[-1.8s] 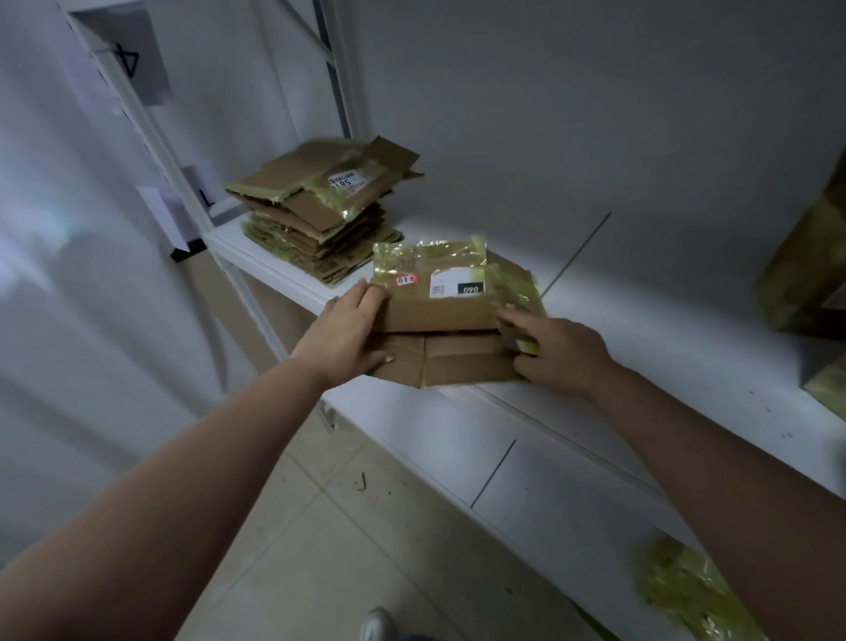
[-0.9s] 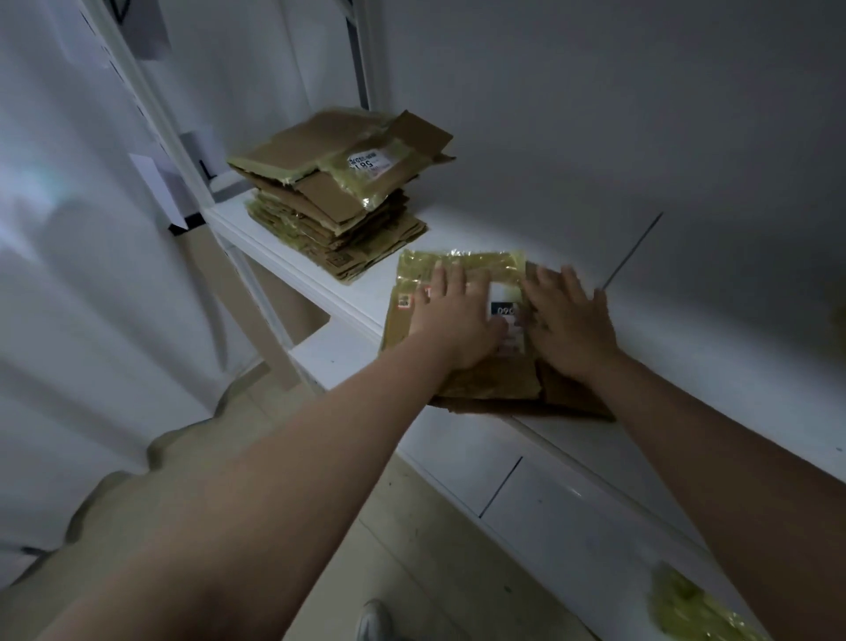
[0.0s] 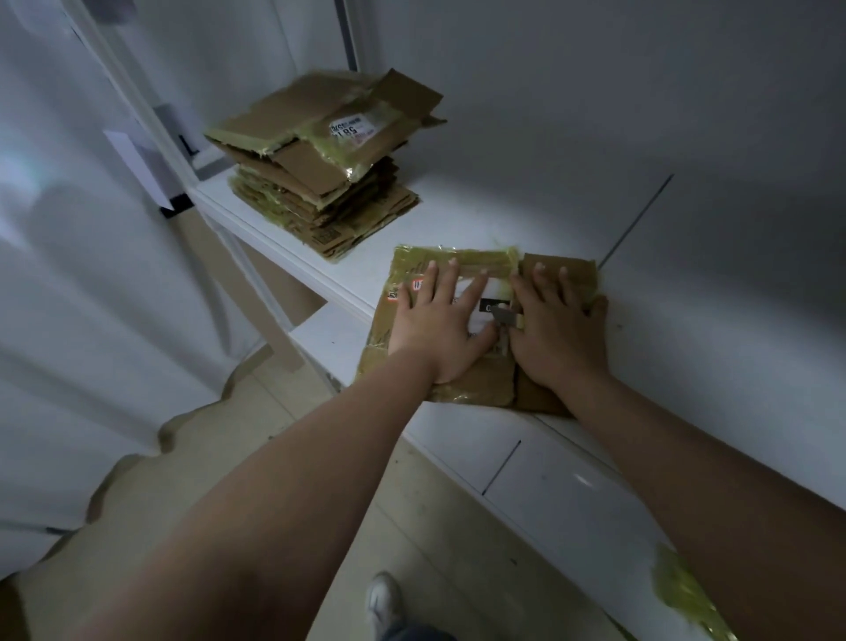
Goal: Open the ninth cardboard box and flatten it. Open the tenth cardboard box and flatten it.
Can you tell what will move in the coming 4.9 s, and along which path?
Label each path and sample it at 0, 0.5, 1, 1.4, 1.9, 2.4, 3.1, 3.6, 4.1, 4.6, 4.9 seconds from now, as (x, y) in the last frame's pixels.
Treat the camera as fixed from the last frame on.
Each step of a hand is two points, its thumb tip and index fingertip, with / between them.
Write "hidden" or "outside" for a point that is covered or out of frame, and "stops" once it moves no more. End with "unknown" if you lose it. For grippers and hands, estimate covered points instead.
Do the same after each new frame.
cardboard box with 090 label: (486, 328) (487, 322) (492, 319) (483, 183) (390, 92) (397, 151) (399, 195) (384, 179) (380, 146) (349, 120) (360, 115)
yellow utility knife: (513, 319) (544, 324) (553, 323) (534, 190) (366, 65) (337, 72) (354, 151) (384, 112) (401, 149) (430, 146) (581, 177)
left hand: (496, 318)/(483, 266) (480, 317)/(412, 278) (476, 318)/(419, 261) (411, 149)/(392, 94) (261, 46)/(268, 20) (289, 114)/(313, 86) (321, 157)/(335, 125) (317, 157)/(327, 112) (312, 119)/(323, 99) (338, 109)/(351, 70) (460, 168)/(486, 118)
right hand: (507, 316)/(518, 267) (554, 319)/(585, 298) (564, 312)/(588, 297) (529, 188)/(549, 174) (353, 60)/(378, 49) (328, 73)/(343, 69) (345, 156)/(363, 142) (370, 105)/(376, 108) (393, 148)/(403, 148) (419, 155)/(424, 152) (569, 189)/(576, 180)

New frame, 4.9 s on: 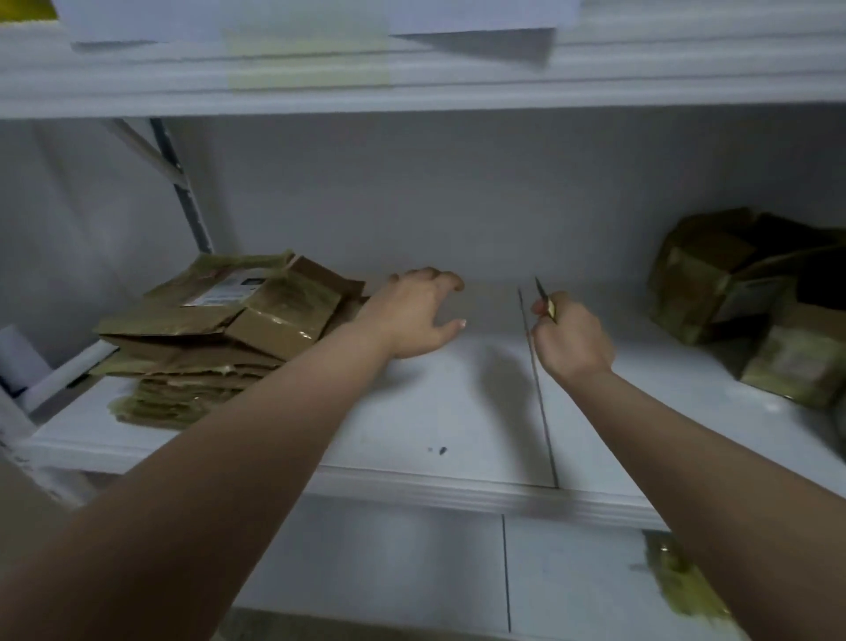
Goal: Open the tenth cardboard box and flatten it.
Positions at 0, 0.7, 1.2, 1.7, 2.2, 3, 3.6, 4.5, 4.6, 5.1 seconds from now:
cardboard box with white shipping label: (727, 271) (727, 271) (702, 273) (570, 284) (497, 324) (444, 363) (459, 368) (468, 368) stops
cardboard box with red-printed tape: (801, 337) (801, 337) (809, 341) (698, 333) (667, 322) (730, 325) stops
yellow utility knife: (547, 304) outside outside (738, 297) (628, 305) (594, 371) (586, 368) (563, 387) (565, 395) (593, 430)
left hand: (463, 320)/(458, 280) (780, 355)/(777, 306) (772, 287)/(756, 257) (629, 268)/(618, 250) (515, 270)/(518, 268) (548, 382)/(500, 330) (543, 394)/(509, 337) (558, 364)/(535, 337) stops
right hand: (547, 313)/(539, 307) outside outside (756, 297)/(746, 296) (633, 308)/(626, 288) (608, 373)/(592, 347) (595, 380)/(585, 386) (566, 393)/(560, 396) (568, 405)/(557, 409) (601, 449)/(598, 455)

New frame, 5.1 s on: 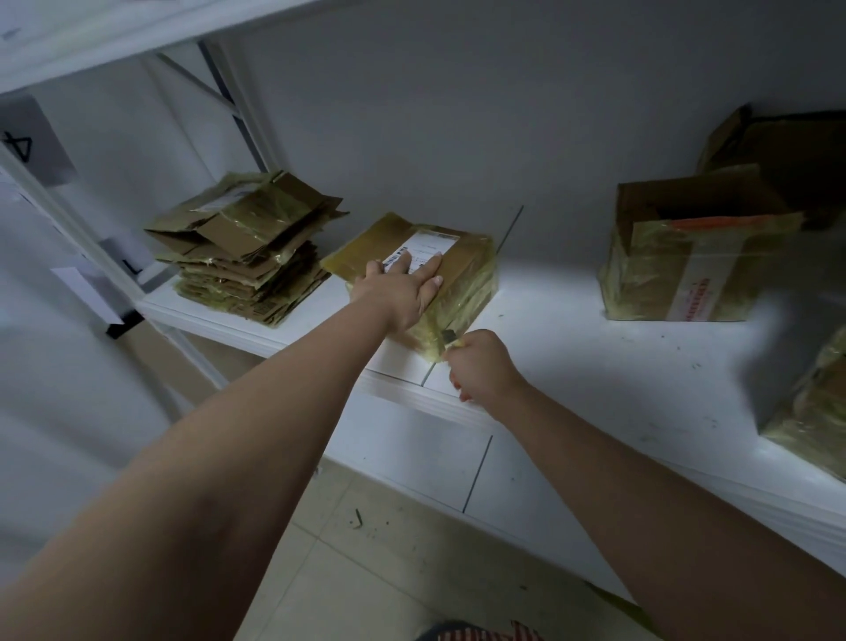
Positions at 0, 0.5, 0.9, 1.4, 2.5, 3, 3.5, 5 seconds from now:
cardboard box with white shipping label: (420, 280) (429, 278) (433, 272) (436, 272) (435, 276) (435, 278) (437, 279) (424, 278)
yellow utility knife: (453, 341) (505, 318) (511, 309) (507, 326) (524, 318) (515, 313) (515, 332) (444, 344)
left hand: (436, 275)/(433, 251) (455, 282)/(458, 257) (463, 273)/(465, 249) (478, 273)/(467, 255) (447, 305)/(450, 258) (444, 300)/(449, 256) (444, 300)/(447, 255) (414, 300)/(413, 257)
right hand: (457, 359)/(450, 363) (508, 327)/(499, 337) (511, 319)/(518, 315) (520, 345)/(515, 320) (528, 319)/(527, 318) (522, 319)/(522, 313) (533, 343)/(522, 331) (446, 349)/(437, 336)

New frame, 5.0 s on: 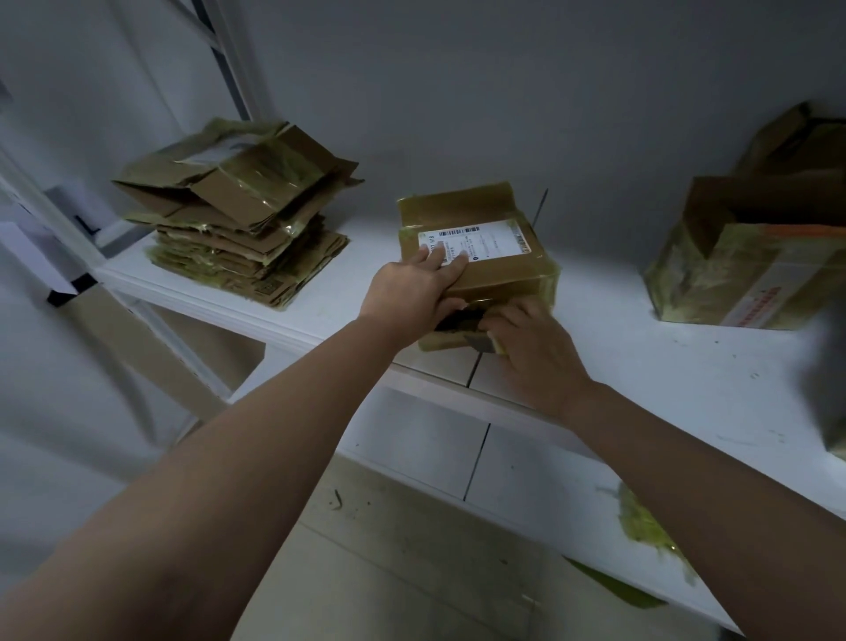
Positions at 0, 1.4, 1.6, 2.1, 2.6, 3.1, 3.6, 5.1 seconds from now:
cardboard box with white shipping label: (476, 267) (469, 271) (472, 269) (483, 268) (484, 267) (459, 281) (441, 309) (444, 300)
yellow utility knife: (493, 342) (524, 309) (528, 316) (569, 264) (545, 296) (547, 291) (481, 319) (498, 319)
left hand: (465, 292)/(463, 241) (446, 326)/(462, 247) (444, 340)/(463, 249) (467, 263)/(462, 225) (482, 293)/(456, 243) (418, 339)/(417, 247) (385, 350)/(364, 356) (448, 338)/(379, 285)
right hand: (496, 347)/(485, 333) (526, 328)/(525, 270) (528, 326)/(526, 263) (551, 255)/(562, 224) (518, 294)/(565, 239) (546, 313)/(543, 224) (493, 321)/(470, 308) (498, 326)/(498, 276)

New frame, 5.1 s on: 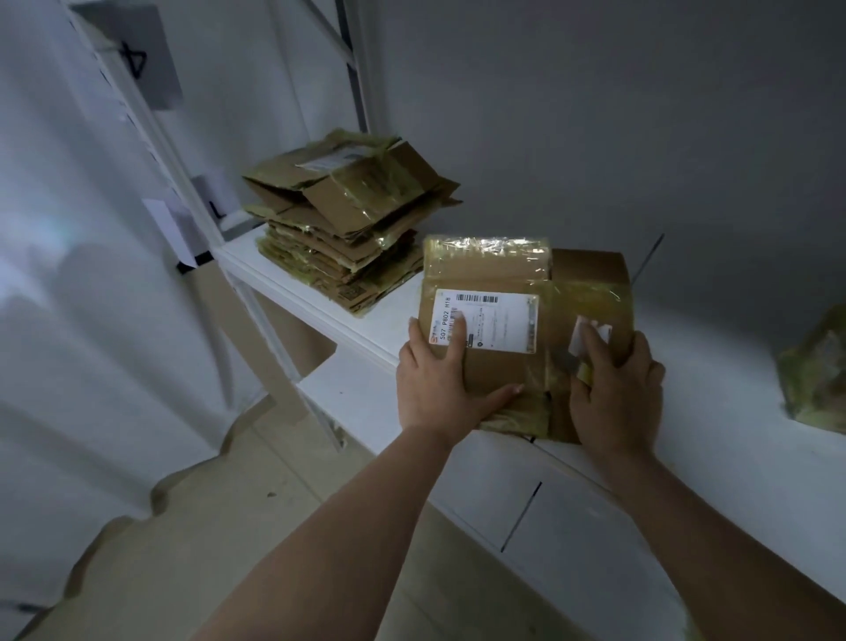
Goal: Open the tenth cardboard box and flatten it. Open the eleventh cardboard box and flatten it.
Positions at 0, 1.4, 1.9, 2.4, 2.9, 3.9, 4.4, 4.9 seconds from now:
cardboard box with white shipping label: (522, 337) (369, 209) (366, 209) (347, 175) (344, 163) stops
cardboard box with red-printed tape: (817, 373) (817, 373) (817, 373) (817, 373) (817, 373) outside (605, 342) (603, 347)
yellow utility knife: (580, 373) (376, 222) (380, 223) (423, 200) (561, 246) outside (708, 357) (675, 373)
left hand: (519, 383)/(457, 311) (322, 207)/(328, 183) (324, 207)/(326, 182) (318, 157)/(324, 167) (478, 203)/(486, 181) (799, 276)/(755, 277) (599, 288)/(587, 251) (590, 312)/(592, 281)
right hand: (578, 379)/(588, 325) (372, 223)/(391, 198) (369, 217)/(393, 198) (412, 196)/(425, 195) (551, 242)/(560, 241) outside (713, 375)/(709, 362) (684, 378)/(668, 379)

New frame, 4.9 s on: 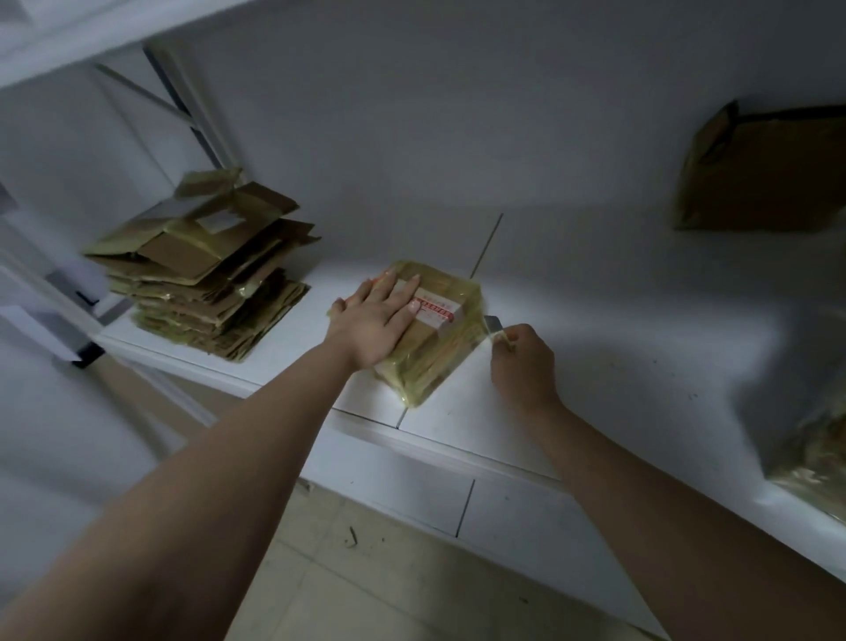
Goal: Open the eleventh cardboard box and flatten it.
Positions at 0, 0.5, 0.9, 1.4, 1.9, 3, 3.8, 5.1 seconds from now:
yellow utility knife: (500, 333) (494, 305) (461, 358) (474, 374) (518, 395) (548, 379) (480, 380) (445, 388)
left hand: (415, 303)/(417, 275) (423, 306)/(427, 274) (421, 304)/(425, 274) (432, 301)/(422, 275) (444, 300)/(419, 278) (411, 357)/(447, 296) (424, 370)/(446, 301) (409, 344)/(410, 302)
right hand: (505, 336)/(498, 340) (495, 316)/(493, 316) (461, 363)/(451, 367) (479, 384)/(477, 399) (511, 400)/(518, 404) (545, 383)/(553, 389) (495, 388)/(490, 380) (444, 389)/(428, 359)

